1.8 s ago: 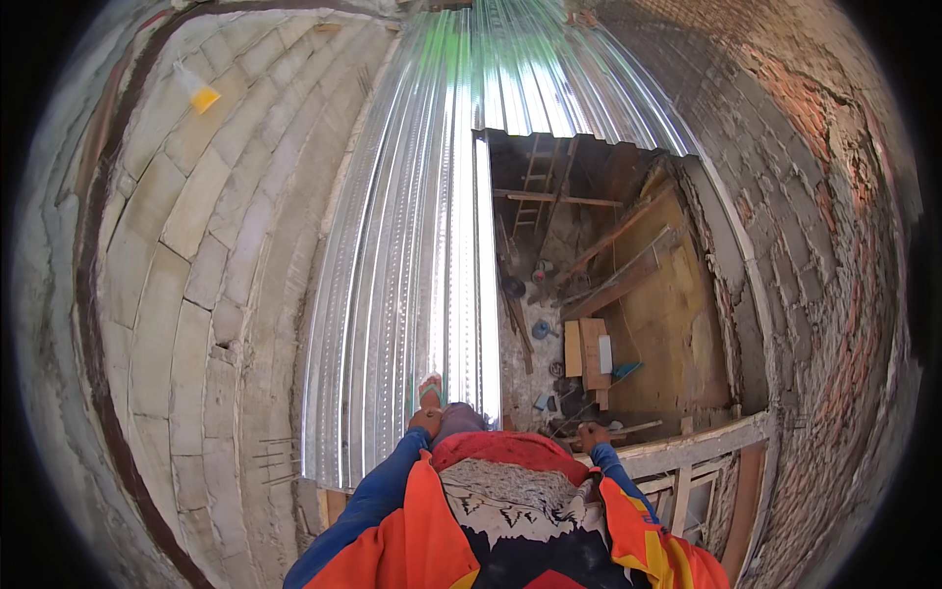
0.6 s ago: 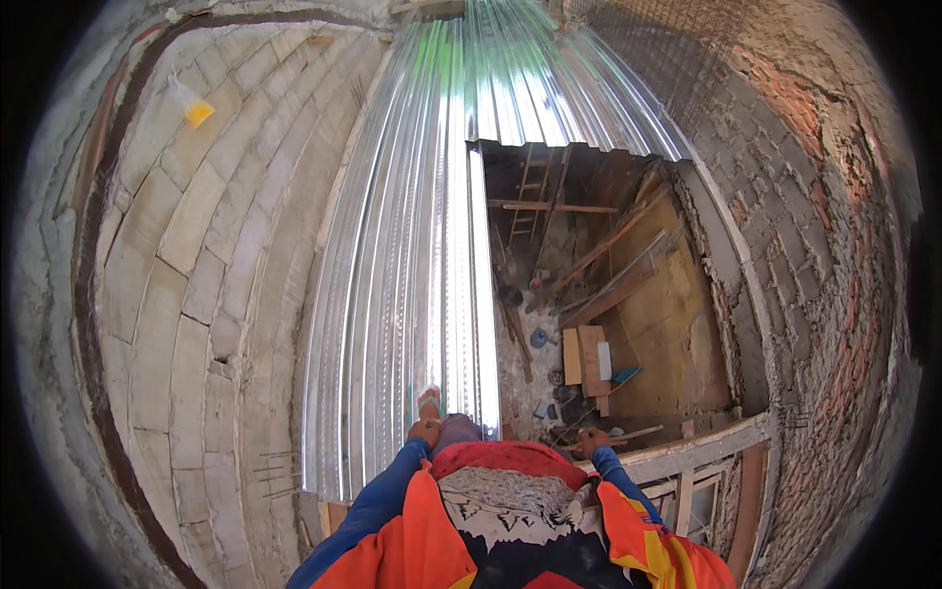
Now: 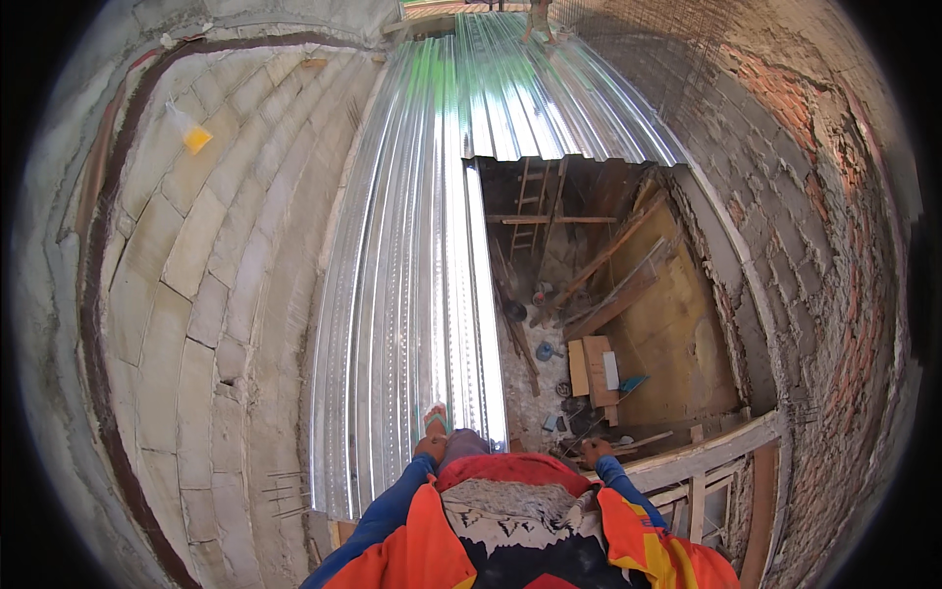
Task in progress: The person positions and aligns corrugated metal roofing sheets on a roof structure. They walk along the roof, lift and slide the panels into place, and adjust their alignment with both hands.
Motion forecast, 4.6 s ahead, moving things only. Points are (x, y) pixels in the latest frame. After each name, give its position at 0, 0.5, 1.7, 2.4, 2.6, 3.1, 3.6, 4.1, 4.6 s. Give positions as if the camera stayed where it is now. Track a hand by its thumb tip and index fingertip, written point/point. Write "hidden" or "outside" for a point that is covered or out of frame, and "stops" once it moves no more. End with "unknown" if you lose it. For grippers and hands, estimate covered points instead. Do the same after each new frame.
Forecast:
left hand: (444, 436)/(444, 437) (439, 437)/(438, 438) (318, 412)/(320, 412) (326, 358)/(329, 362) (313, 312)/(315, 315) (326, 259)/(326, 264) (314, 156)/(315, 159) (354, 159)/(352, 165) (361, 131)/(359, 135)
right hand: (583, 441)/(589, 443) (581, 438)/(583, 442) (472, 337)/(481, 340) (450, 270)/(453, 276) (433, 212)/(435, 214) (465, 246)/(471, 245) (424, 153)/(425, 158) (452, 116)/(455, 116) (429, 81)/(431, 85)

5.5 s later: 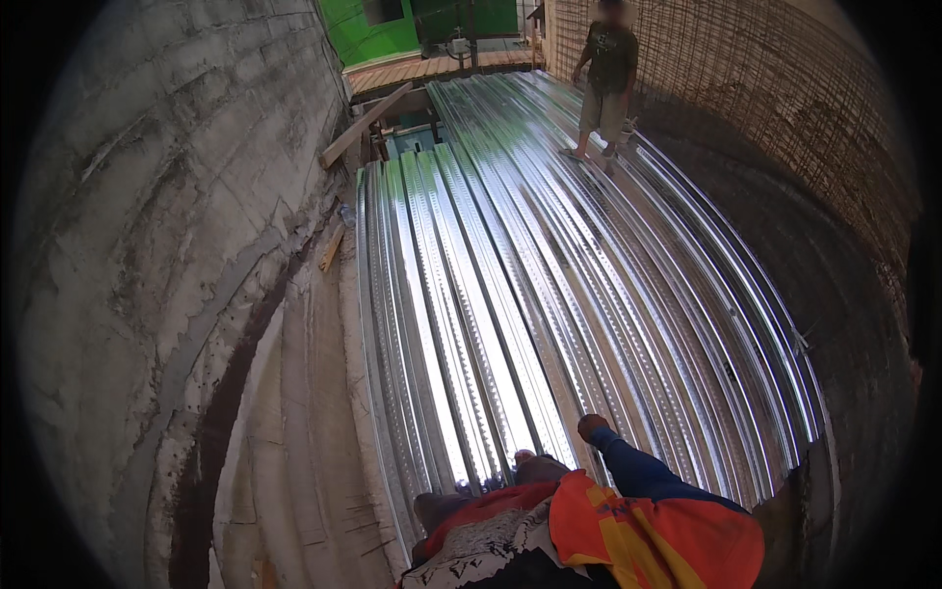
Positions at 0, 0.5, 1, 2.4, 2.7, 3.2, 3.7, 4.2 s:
left hand: (428, 516)/(428, 515) (396, 429)/(396, 434) (310, 331)/(309, 329) (336, 252)/(335, 256) (332, 213)/(332, 215) (344, 213)/(345, 216) (339, 220)/(337, 223) (334, 201)/(334, 207)
right hand: (582, 429)/(584, 430) (380, 220)/(376, 212) (477, 317)/(481, 321) (443, 188)/(448, 193) (420, 147)/(423, 154) (433, 185)/(436, 189) (414, 155)/(418, 161) (430, 180)/(435, 184)

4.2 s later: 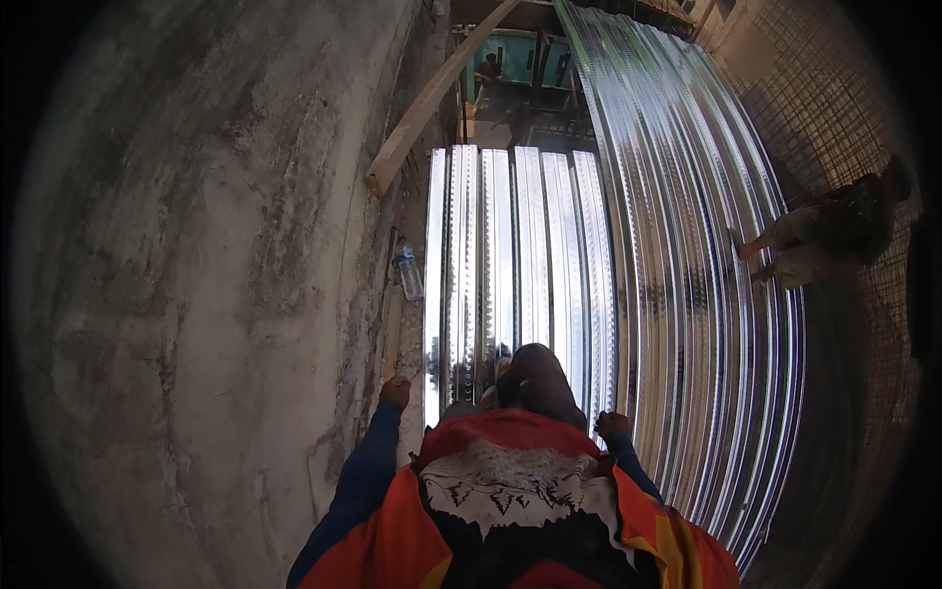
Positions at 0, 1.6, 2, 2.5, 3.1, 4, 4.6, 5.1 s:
long wooden plank: (431, 91) (440, 72) (439, 75) (475, 54) (567, 91) (591, 92) (566, 88) (561, 83)
left hand: (406, 381)/(403, 380) (379, 196)/(364, 178) (383, 187)/(366, 176) (446, 155)/(424, 154) (602, 152)/(577, 155) (577, 89)/(586, 111) (557, 89)/(572, 109) (557, 93)/(562, 116)
right hand: (597, 417)/(600, 422) (587, 172)/(588, 182) (574, 174)/(577, 182) (526, 142)/(528, 154) (592, 111)/(577, 127) (628, 171)/(612, 186) (612, 107)/(607, 128) (568, 79)/(583, 91)

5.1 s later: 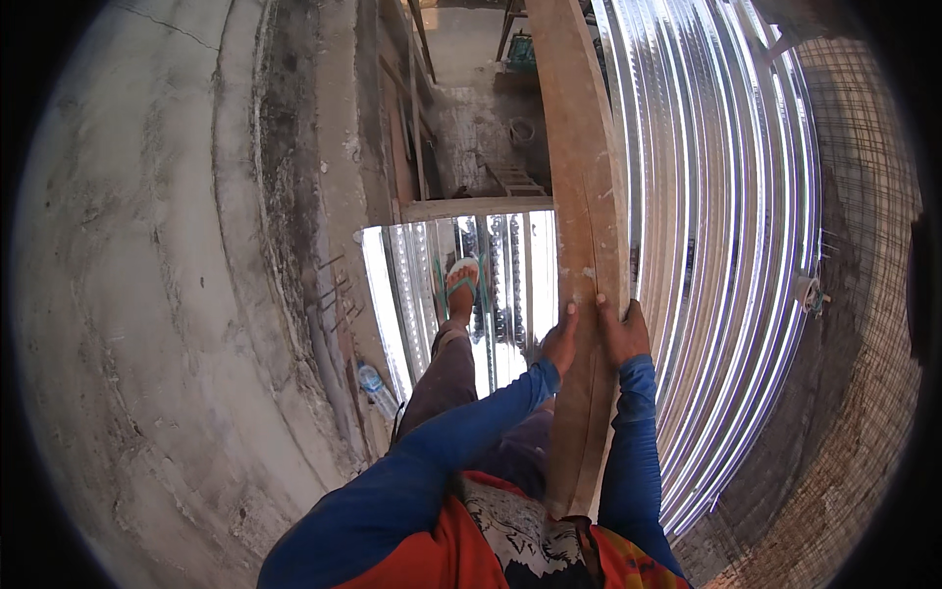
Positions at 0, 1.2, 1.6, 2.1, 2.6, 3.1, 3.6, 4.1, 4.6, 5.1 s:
long wooden plank: (586, 199) (565, 133) (571, 236) (553, 325) (564, 328) (563, 313) (552, 293) (553, 290) (546, 280) (558, 297)
left hand: (569, 307)/(569, 317) (572, 130)/(594, 139) (598, 288)/(635, 296) (557, 374)/(588, 385) (569, 354)/(583, 366) (567, 314)/(561, 330) (563, 368)/(566, 375) (598, 433)/(605, 434) (586, 404)/(587, 407) (566, 335)/(584, 340)
right hand: (600, 302)/(624, 303) (600, 457)/(631, 448) (605, 587)/(635, 576) outside outside (629, 533)/(626, 538) (607, 431)/(618, 444) (599, 382)/(614, 401) (584, 338)/(599, 359) (584, 329)/(606, 323)

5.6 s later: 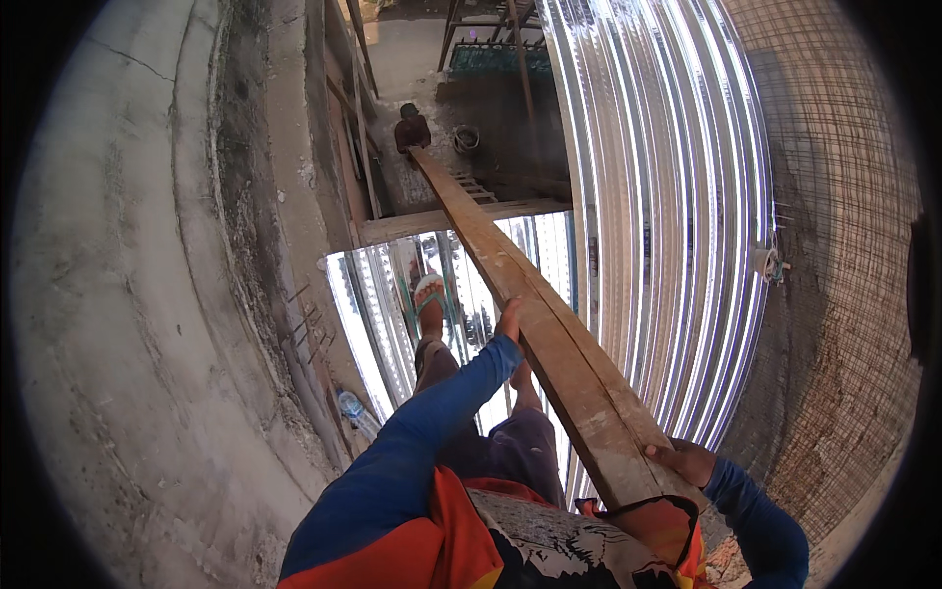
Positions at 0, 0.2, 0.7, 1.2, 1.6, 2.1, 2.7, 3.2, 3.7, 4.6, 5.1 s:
long wooden plank: (515, 287) (509, 273) (490, 258) (441, 238) (419, 223) (430, 181) (471, 187) (471, 187) hidden hidden hidden
left hand: (520, 296)/(538, 299) (506, 283)/(524, 289) (523, 331)/(529, 326) (432, 274)/(437, 272) (403, 235)/(405, 237) (422, 193)/(423, 197) (373, 311)/(373, 312) (364, 243)/(366, 241) (394, 270)/(398, 262) (585, 414)/(582, 408) (549, 409)/(552, 402)
right hand: (652, 444)/(642, 449) (629, 401)/(629, 420) (537, 301)/(542, 321) (484, 264)/(490, 263) (558, 325)/(560, 323) (559, 353)/(561, 349) (555, 345)/(553, 341) (570, 408)/(573, 403) (556, 449)/(555, 443) (457, 530)/(455, 524) (465, 519)/(464, 515)

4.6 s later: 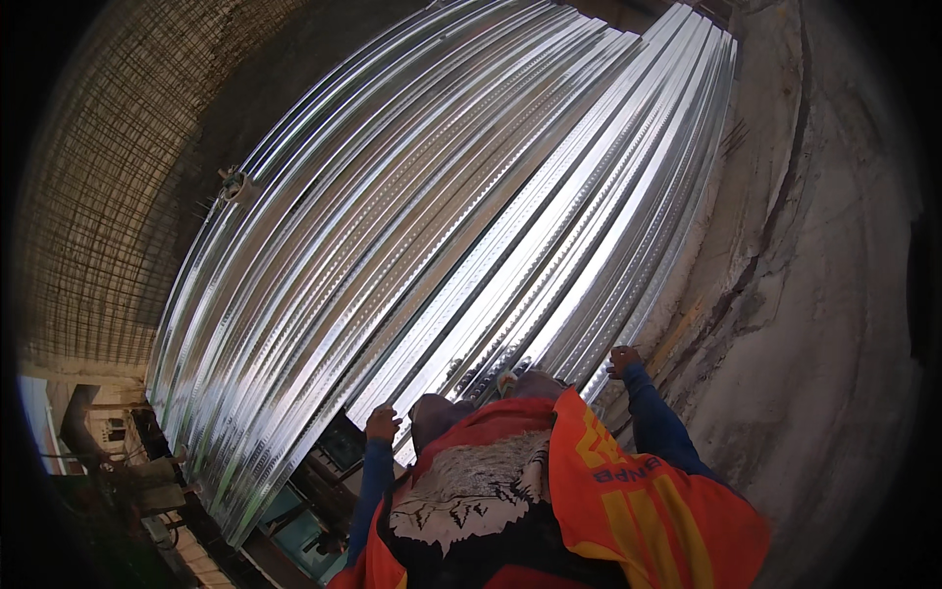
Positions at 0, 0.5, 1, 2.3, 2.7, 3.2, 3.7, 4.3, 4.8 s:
left hand: (390, 406)/(392, 404) (422, 403)/(420, 399) (439, 336)/(436, 329) (526, 222)/(524, 225) (545, 211)/(541, 212) (646, 113)/(642, 115) (607, 163)/(598, 162) (671, 116)/(665, 121) (688, 167)/(682, 168)
right hand: (613, 352)/(612, 351) (597, 350)/(598, 346) (611, 283)/(612, 286) (691, 249)/(689, 253) (704, 263)/(696, 265) (748, 220)/(747, 223) (720, 173)/(719, 175) (708, 82)/(705, 80) (695, 121)/(690, 120)

